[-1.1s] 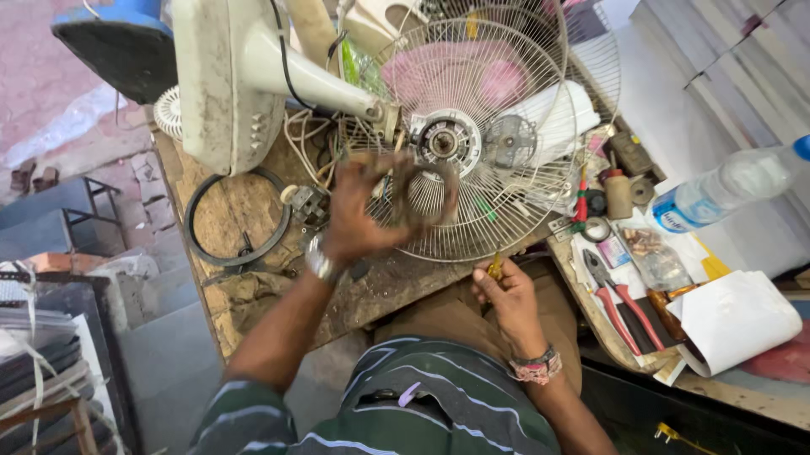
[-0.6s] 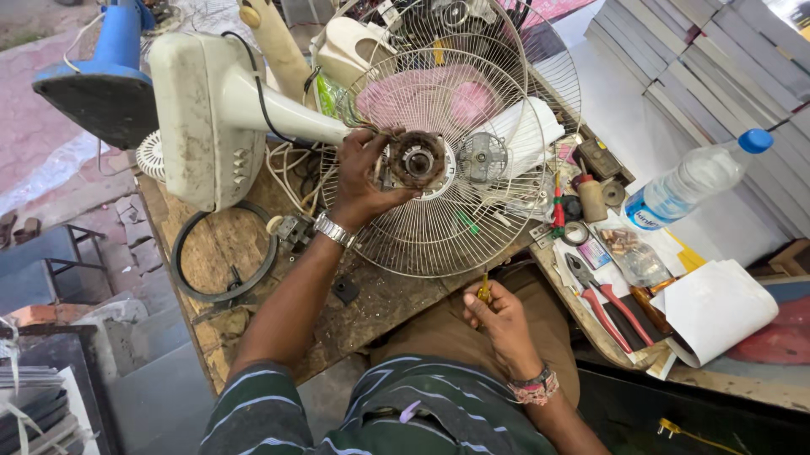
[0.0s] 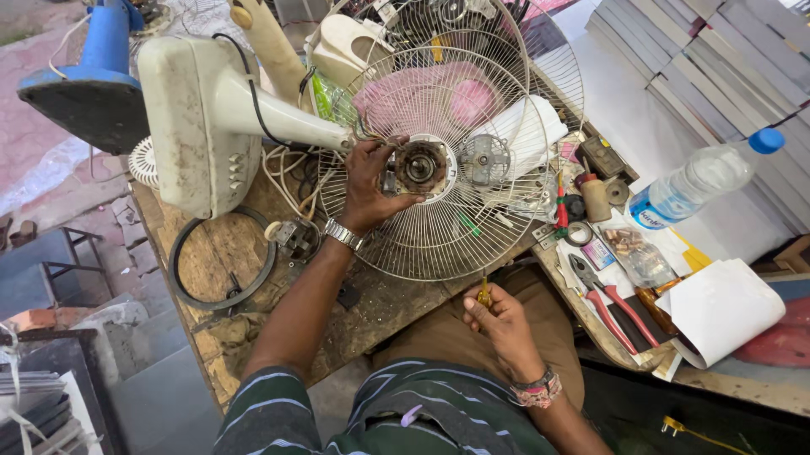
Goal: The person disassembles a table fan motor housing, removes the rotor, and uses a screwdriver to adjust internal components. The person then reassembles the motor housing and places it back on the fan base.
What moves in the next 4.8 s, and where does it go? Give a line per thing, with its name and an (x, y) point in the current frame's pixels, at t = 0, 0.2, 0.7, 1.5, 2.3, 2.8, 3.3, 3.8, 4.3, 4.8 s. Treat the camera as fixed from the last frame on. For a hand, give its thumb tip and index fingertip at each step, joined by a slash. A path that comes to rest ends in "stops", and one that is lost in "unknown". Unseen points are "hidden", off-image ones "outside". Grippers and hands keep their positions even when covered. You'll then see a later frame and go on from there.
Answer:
small yellow screwdriver: (485, 293) (482, 293) (467, 205) (453, 170) (483, 167) (452, 173) (448, 182) (472, 214) (417, 250) (420, 248)
left hand: (425, 206)/(403, 142) (426, 207)/(406, 142) (418, 203)/(400, 135) (414, 197)/(403, 127) (405, 203)/(407, 134) (403, 200)/(407, 134) (400, 196)/(411, 136) (404, 197)/(395, 133) (414, 163)/(409, 153) (416, 163)/(407, 158)
right hand: (469, 302)/(467, 299) (467, 302)/(465, 300) (432, 223)/(460, 172) (433, 199)/(444, 130) (452, 168)/(459, 126) (432, 198)/(437, 133) (433, 196)/(449, 132) (444, 207)/(462, 176) (422, 255)/(416, 225) (424, 254)/(418, 226)

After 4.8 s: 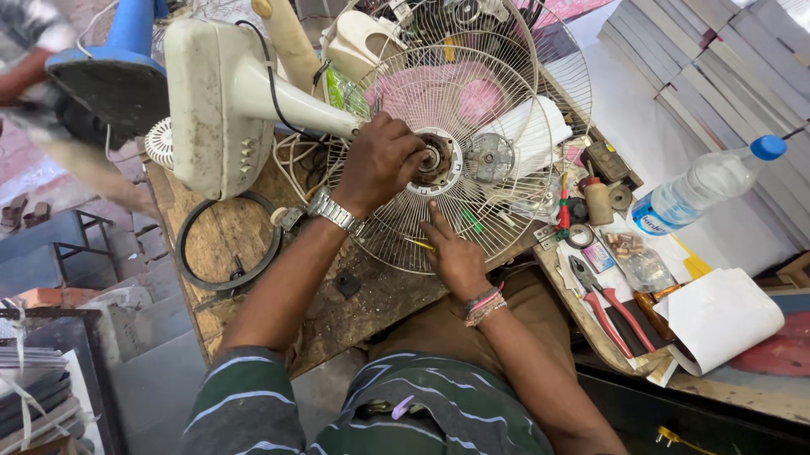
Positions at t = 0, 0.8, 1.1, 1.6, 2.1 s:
small yellow screwdriver: (423, 245) (416, 257) (402, 295) (398, 300) (398, 302)
left hand: (423, 159)/(414, 154) (426, 150)/(414, 155) (435, 149)/(411, 162) (424, 153)/(414, 163) (418, 152)/(407, 168)
right hand: (426, 251)/(422, 223) (425, 264)/(416, 234) (410, 302)/(399, 273) (406, 308)/(395, 280) (405, 310)/(396, 286)

